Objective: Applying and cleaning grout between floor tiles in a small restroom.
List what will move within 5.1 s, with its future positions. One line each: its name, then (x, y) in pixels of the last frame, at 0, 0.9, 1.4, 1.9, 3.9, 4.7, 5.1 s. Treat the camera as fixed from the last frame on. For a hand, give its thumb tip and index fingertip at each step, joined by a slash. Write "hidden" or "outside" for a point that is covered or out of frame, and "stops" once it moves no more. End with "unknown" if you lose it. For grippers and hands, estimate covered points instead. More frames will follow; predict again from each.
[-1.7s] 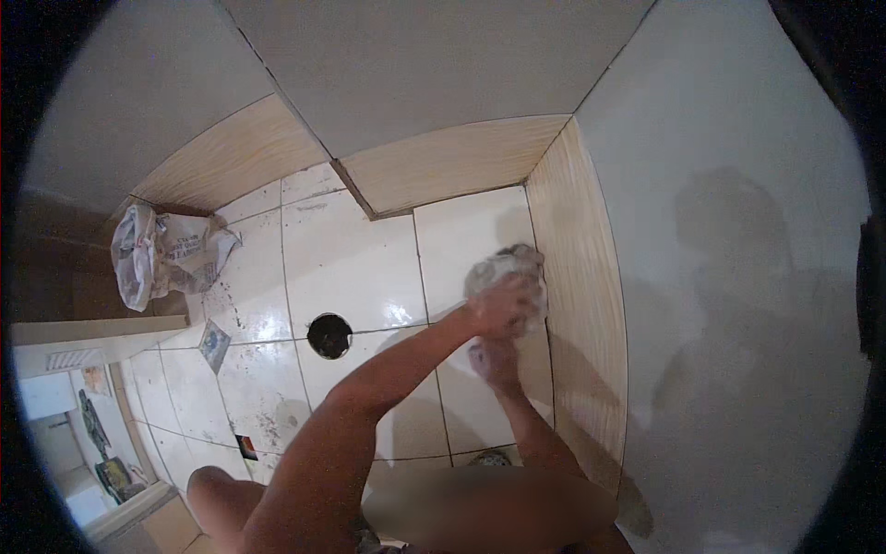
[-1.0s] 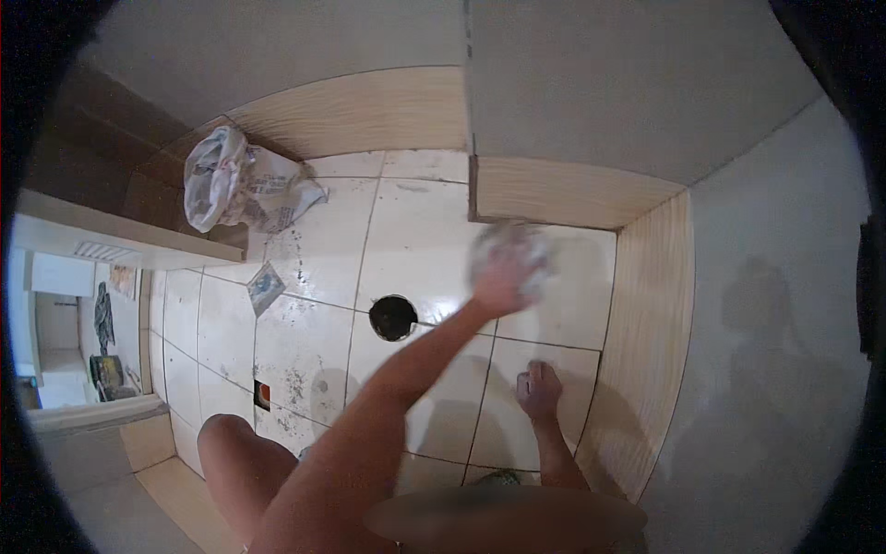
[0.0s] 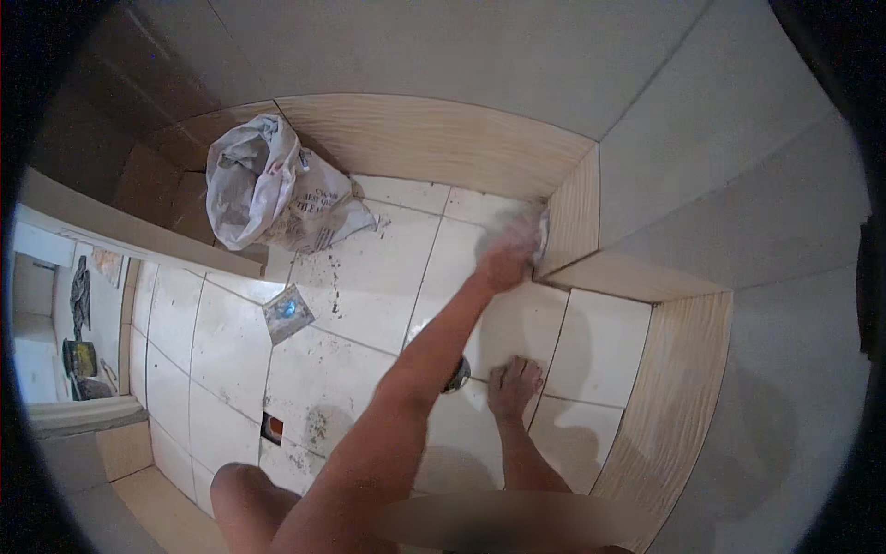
dirty white rag: (521, 233) (485, 210) (522, 223) (529, 292) (275, 458) (323, 548) outside
left hand: (526, 258)/(540, 232) (489, 225)/(511, 208) (530, 248)/(541, 234) (526, 311)/(538, 289) (287, 470)/(267, 461) (342, 541)/(326, 546) outside
right hand: (516, 374)/(531, 365) (517, 377)/(533, 366) (518, 377)/(533, 367) (530, 375)/(543, 365) (537, 336)/(549, 330) (550, 336)/(554, 311) (534, 345)/(555, 307)

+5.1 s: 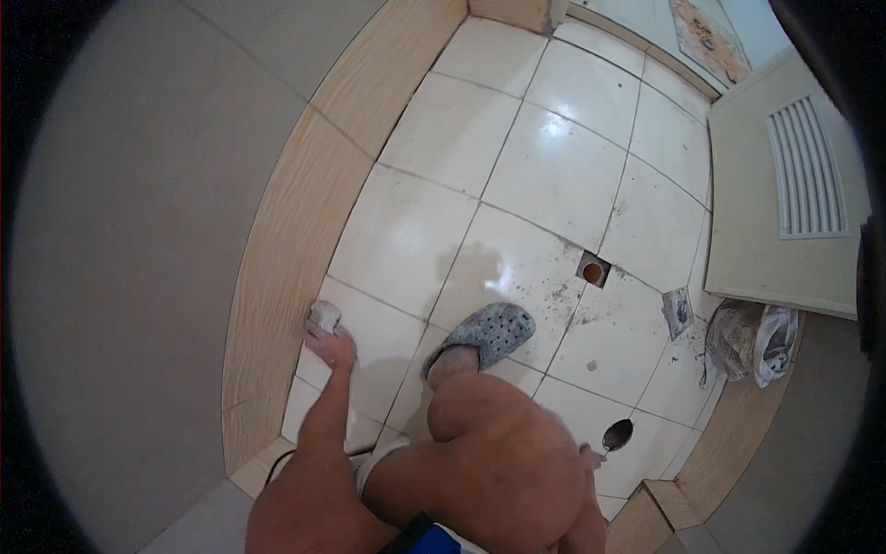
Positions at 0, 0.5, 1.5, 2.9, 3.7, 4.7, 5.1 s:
dirty white rag: (325, 319) (382, 174) (553, 162) (480, 190) (585, 133) (569, 240) (517, 205)
left hand: (352, 321)/(324, 309) (373, 186)/(358, 161) (559, 180)/(563, 152) (461, 207)/(469, 199) (565, 143)/(585, 131) (559, 255)/(563, 228) (518, 226)/(515, 199)
right hand: (586, 447)/(608, 460) (577, 447)/(591, 451) (570, 457)/(587, 467) (580, 420)/(586, 434) (582, 430)/(587, 441) (580, 424)/(586, 435) (580, 419)/(588, 432)

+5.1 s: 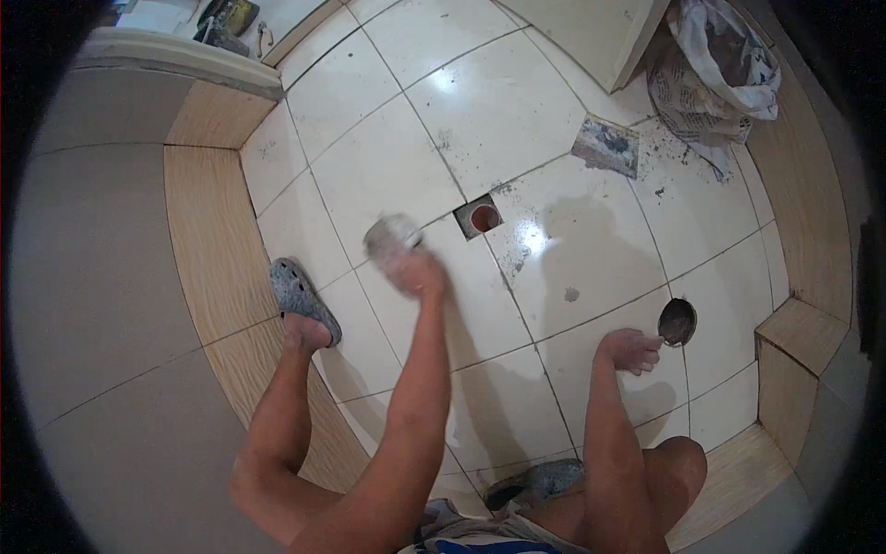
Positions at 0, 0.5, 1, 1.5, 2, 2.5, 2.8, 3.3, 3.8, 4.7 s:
dirty white rag: (393, 238) (565, 325) (544, 232) (498, 72) (504, 139) (528, 149) (530, 153) (527, 154) (529, 154) (558, 169)
flat metal grout scraper: (606, 145) (606, 145) (606, 145) (606, 145) (606, 145) (608, 162) (606, 181) (615, 158) (634, 200) (661, 287)
left hand: (412, 249)/(386, 237) (563, 358)/(584, 346) (550, 266)/(550, 251) (480, 104)/(497, 75) (483, 150)/(509, 143) (524, 184)/(535, 154) (523, 189)/(539, 159) (519, 188)/(533, 159) (521, 190)/(534, 160) (549, 203)/(564, 175)
right hand: (641, 336)/(659, 342) (642, 337)/(663, 344) (637, 341)/(661, 346) (629, 333)/(654, 337) (626, 294)/(644, 282) (615, 179)/(633, 138) (617, 190)/(638, 166) (601, 182)/(610, 172) (609, 211)/(621, 198) (673, 303)/(683, 307)

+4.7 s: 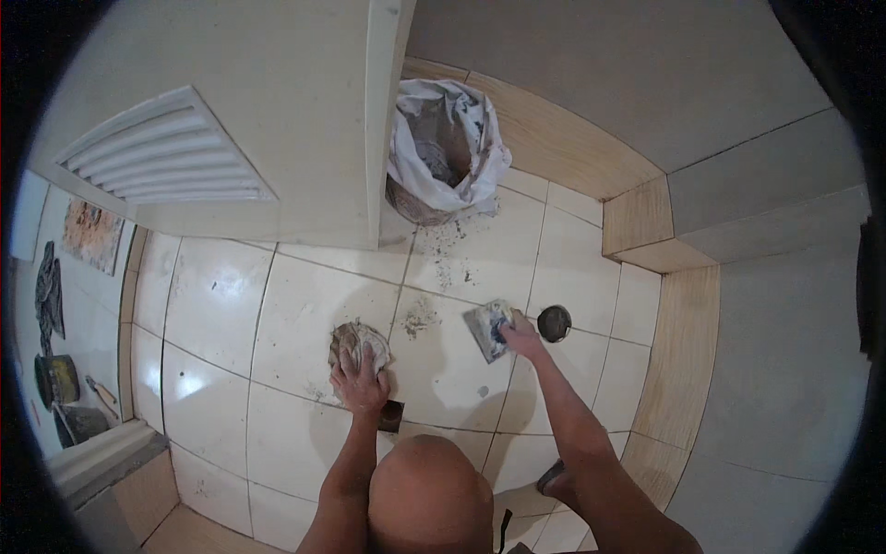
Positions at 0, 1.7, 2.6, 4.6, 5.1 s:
dirty white rag: (359, 346) (311, 386) (367, 316) (401, 173) (409, 174)
white tile adhesive sack: (444, 150) (128, 293) (166, 306) stops
flat metal grout scraper: (490, 330) (461, 339) stops
cream door with vent: (228, 132) (228, 132) (228, 132) hidden (94, 346)
left hand: (378, 372)/(366, 346) (346, 382)/(326, 362) (358, 337)/(363, 304) unknown
right hand: (505, 321)/(512, 311) (164, 286)/(175, 269) (547, 345)/(544, 321) (393, 193)/(396, 186) (379, 174)/(391, 158)

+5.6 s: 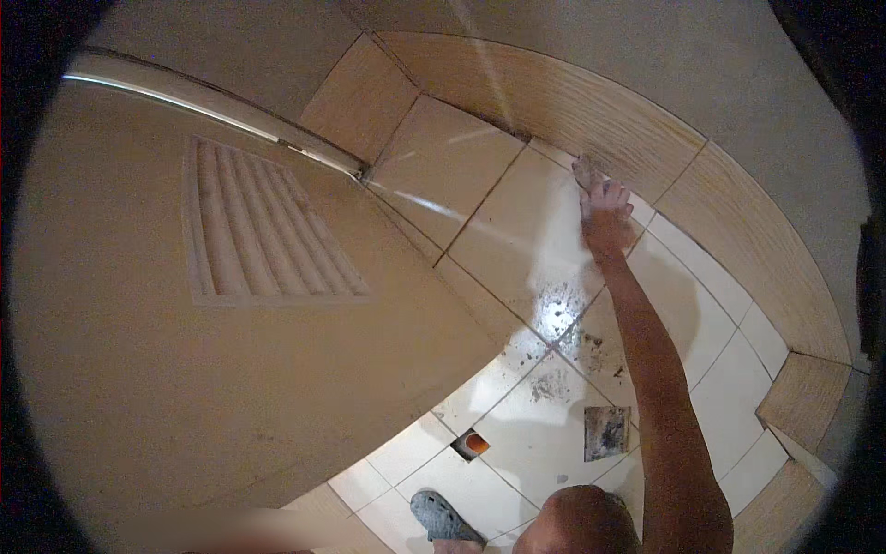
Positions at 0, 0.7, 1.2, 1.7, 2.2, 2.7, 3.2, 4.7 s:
dirty white rag: (595, 183) (522, 295) (518, 337) (580, 308) (691, 323) (550, 373) (482, 314) (451, 338)
flat metal grout scraper: (606, 432) (606, 432) (606, 432) (606, 432) (606, 432) (606, 432) (591, 433) (618, 279)
cream door with vent: (235, 305) (240, 322) (242, 285) (335, 115) (469, 172) stops
left hand: (465, 542)/(466, 549) (473, 542)/(475, 538) (470, 540)/(471, 529) (462, 552)/(461, 550) (504, 204)/(470, 147) (548, 379)/(543, 342) (479, 330)/(468, 307) (458, 353)/(438, 338)
right hand: (579, 205)/(587, 190) (520, 284)/(522, 274) (532, 341)/(524, 331) (562, 321)/(560, 304) (670, 331)/(683, 309) (586, 392)/(605, 364) (594, 417)/(617, 404) (640, 248)/(655, 239)

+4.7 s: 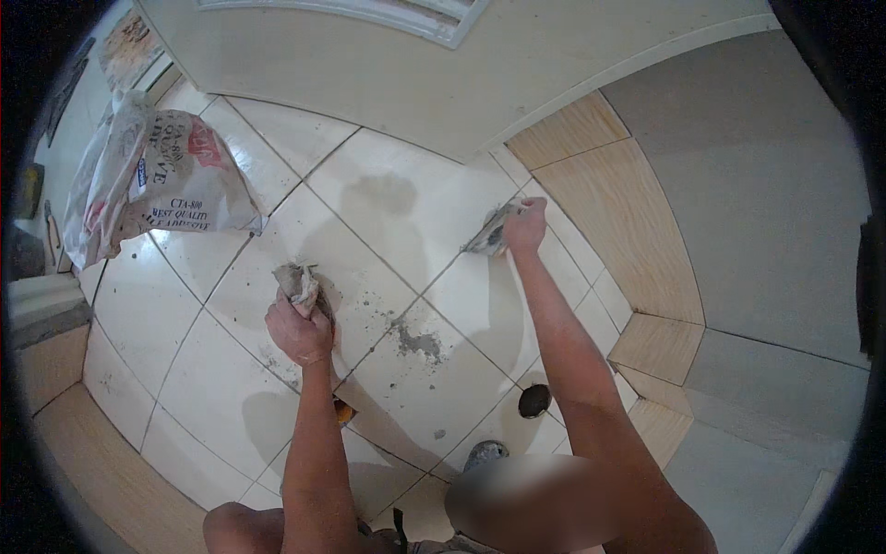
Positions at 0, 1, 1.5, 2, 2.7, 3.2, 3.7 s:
flat metal grout scraper: (493, 231) (490, 223) (518, 224) (506, 224) (490, 244) (480, 253) (491, 244)
right hand: (513, 206)/(528, 200) (497, 209)/(517, 205) (532, 217)/(552, 210) (518, 222)/(536, 217) (495, 242)/(519, 237) (489, 251)/(514, 244) (500, 237)/(526, 229)

